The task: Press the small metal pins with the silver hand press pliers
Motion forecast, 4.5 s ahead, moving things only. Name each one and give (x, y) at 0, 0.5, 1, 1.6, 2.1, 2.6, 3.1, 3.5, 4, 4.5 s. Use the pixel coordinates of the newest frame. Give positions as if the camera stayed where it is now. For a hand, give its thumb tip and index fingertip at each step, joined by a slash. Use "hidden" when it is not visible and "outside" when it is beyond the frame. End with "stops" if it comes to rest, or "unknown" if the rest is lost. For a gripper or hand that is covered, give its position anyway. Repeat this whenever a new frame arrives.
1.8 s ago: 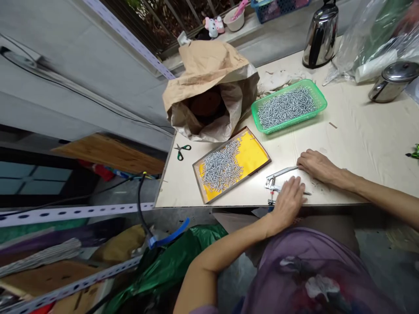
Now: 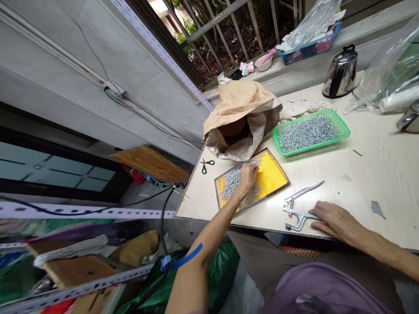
silver hand press pliers: (301, 210) (301, 209) (302, 211) (304, 212) (315, 210) (317, 205) (301, 203) (301, 196) (303, 196) (307, 198)
left hand: (257, 170)/(259, 173) (291, 217)/(288, 220) (292, 223)/(288, 228) (290, 221)/(286, 225) (312, 221)/(315, 198) (315, 208)/(313, 204) (334, 232)/(331, 215) (308, 243)/(310, 238) (259, 184)/(260, 188) (258, 177)/(257, 179)
right hand: (312, 217)/(311, 218) (313, 216)/(315, 220) (312, 219)/(307, 201) (317, 215)/(305, 196) (322, 221)/(315, 198) (321, 205)/(320, 205) (313, 182)/(314, 184) (283, 214)/(286, 216) (290, 206)/(290, 210) (258, 178)/(255, 180)

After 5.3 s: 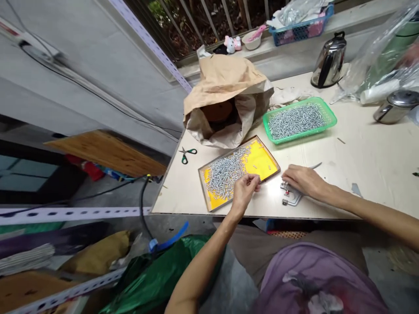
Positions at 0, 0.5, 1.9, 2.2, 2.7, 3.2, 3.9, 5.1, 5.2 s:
silver hand press pliers: (297, 188) (296, 188) (307, 193) (307, 195) (308, 196) (318, 190) (323, 194) (306, 184) (305, 183)
small metal pin: (260, 182) (280, 190) (299, 203) (300, 204) (299, 207) hidden hidden hidden hidden
left hand: (260, 175)/(258, 178) (281, 190)/(278, 193) (300, 206)/(300, 213) (304, 206)/(300, 214) (302, 207)/(297, 215) (317, 200)/(320, 183) (322, 194)/(319, 195) (325, 215)/(327, 217) (329, 214)/(330, 213)
right hand: (282, 177)/(282, 181) (308, 193)/(308, 196) (325, 200)/(318, 199) (319, 202)/(308, 176) (321, 198)/(318, 186) (327, 201)/(322, 184) (332, 192)/(329, 196) (282, 193)/(281, 198) (282, 191)/(281, 196)

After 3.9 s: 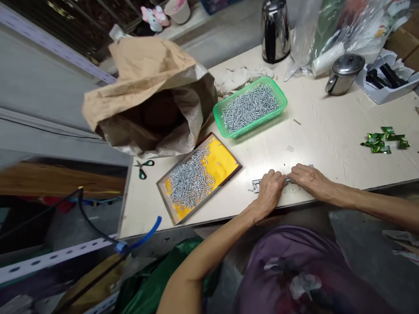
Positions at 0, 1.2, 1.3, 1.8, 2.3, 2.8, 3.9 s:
silver hand press pliers: (285, 180) (271, 172) (270, 172) (269, 177) (270, 176) (270, 179) (271, 181)
small metal pin: hidden hidden hidden hidden (237, 168) (259, 189) (259, 190)
left hand: (285, 180)/(283, 180) (292, 198)/(295, 198) (294, 197)/(297, 195) (215, 160)/(217, 164) (231, 171)/(235, 171) (259, 189)/(258, 191) (260, 191)/(258, 195)
right hand: (291, 177)/(291, 181) (247, 187)/(248, 192) (247, 186)/(247, 190) (225, 107)/(221, 110) (283, 184)/(282, 188) (288, 189)/(277, 189) (286, 181)/(278, 167)

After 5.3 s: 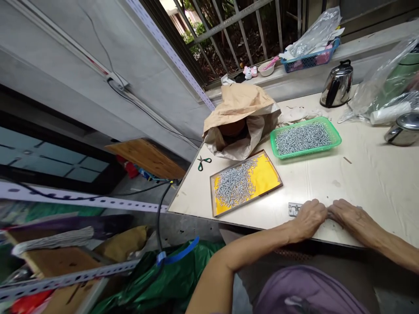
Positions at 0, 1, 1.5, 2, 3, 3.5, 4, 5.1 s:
silver hand press pliers: (324, 211) (309, 214) (309, 213) (307, 214) (308, 214) (307, 214) (308, 215) (311, 216)
left hand: (324, 215)/(321, 217) (274, 178)/(276, 180) (301, 218)/(293, 222) (295, 224)/(293, 228) (296, 227)/(296, 230) (303, 219)/(294, 224) (302, 223)/(293, 228) (304, 221)/(301, 218)
right hand: (330, 211)/(329, 216) (326, 190)/(326, 197) (326, 190)/(327, 198) (325, 191)/(326, 198) (327, 191)/(326, 197) (327, 191)/(325, 197) (328, 193)/(326, 198) (331, 224)/(324, 209)

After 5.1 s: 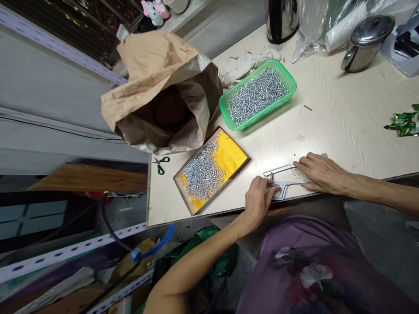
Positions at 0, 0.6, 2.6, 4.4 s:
silver hand press pliers: (284, 178) (296, 176) (257, 169) (273, 174)
left hand: (277, 186)/(275, 184) (297, 181)/(296, 177) (266, 184)/(276, 187) (242, 153)/(251, 157)
right hand: (302, 180)/(294, 168) (303, 178)/(300, 177) unknown

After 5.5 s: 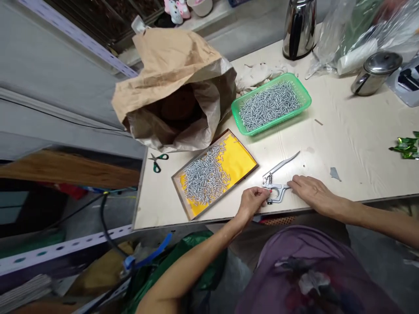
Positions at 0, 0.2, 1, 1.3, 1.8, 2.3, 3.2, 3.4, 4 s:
silver hand press pliers: (280, 181) (279, 181) (279, 182) (278, 183) (280, 183) (283, 182) (296, 182) (282, 182) (278, 175)
left hand: (273, 190)/(269, 195) (271, 192)/(269, 196) (269, 196)/(269, 200) (269, 197)/(269, 201) (268, 196)/(268, 202) (282, 191)/(279, 181) (298, 190)/(297, 180) (300, 197)/(306, 189) (263, 201)/(268, 195)
right hand: (298, 190)/(288, 191) (302, 191)/(290, 192) (294, 190)/(288, 189) (293, 190)/(283, 162) (292, 187)/(287, 171) (294, 186)/(291, 176) (302, 184)/(301, 182) (304, 168)/(303, 170) (260, 189)/(266, 193)

